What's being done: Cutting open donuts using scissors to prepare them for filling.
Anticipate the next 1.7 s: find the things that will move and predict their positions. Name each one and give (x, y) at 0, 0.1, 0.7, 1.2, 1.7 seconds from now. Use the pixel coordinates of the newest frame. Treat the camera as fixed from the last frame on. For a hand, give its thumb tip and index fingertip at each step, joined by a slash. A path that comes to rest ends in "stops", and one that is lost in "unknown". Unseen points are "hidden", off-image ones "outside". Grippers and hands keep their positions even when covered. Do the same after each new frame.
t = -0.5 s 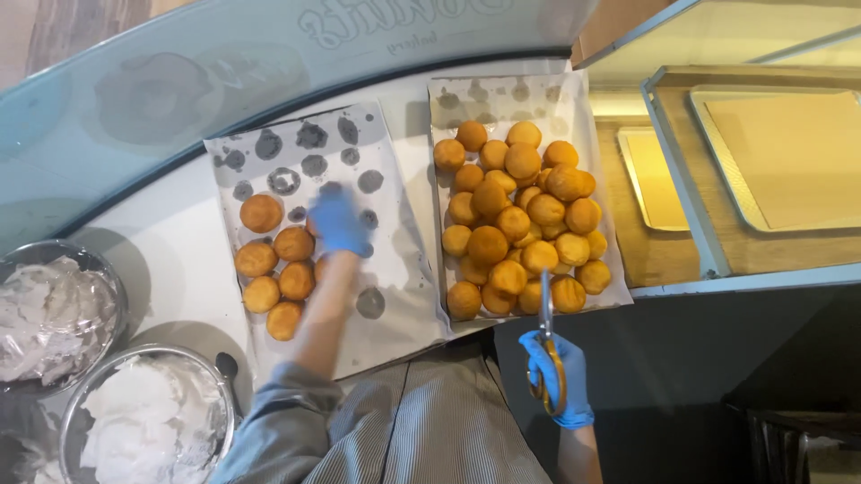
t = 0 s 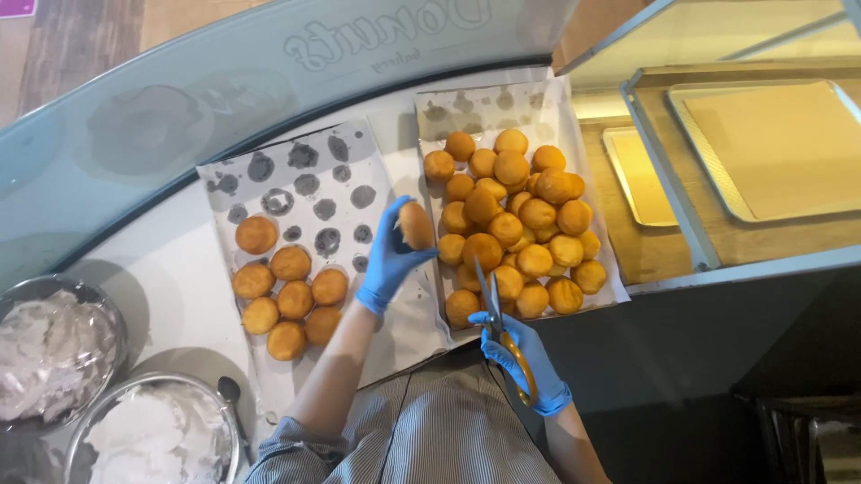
orange-handled scissors: (499, 332) (499, 333) (501, 331) (480, 313) (498, 295)
round golden donut: (416, 226) (436, 228) (474, 270) (446, 248) (465, 179)
left hand: (435, 252)/(408, 201) (454, 254)/(426, 198) (485, 297)/(466, 244) (454, 268)/(434, 223) (457, 188)/(459, 164)
right hand: (480, 343)/(474, 319) (479, 347)/(471, 321) (473, 332)/(475, 313) (458, 324)/(464, 309) (479, 296)/(481, 299)

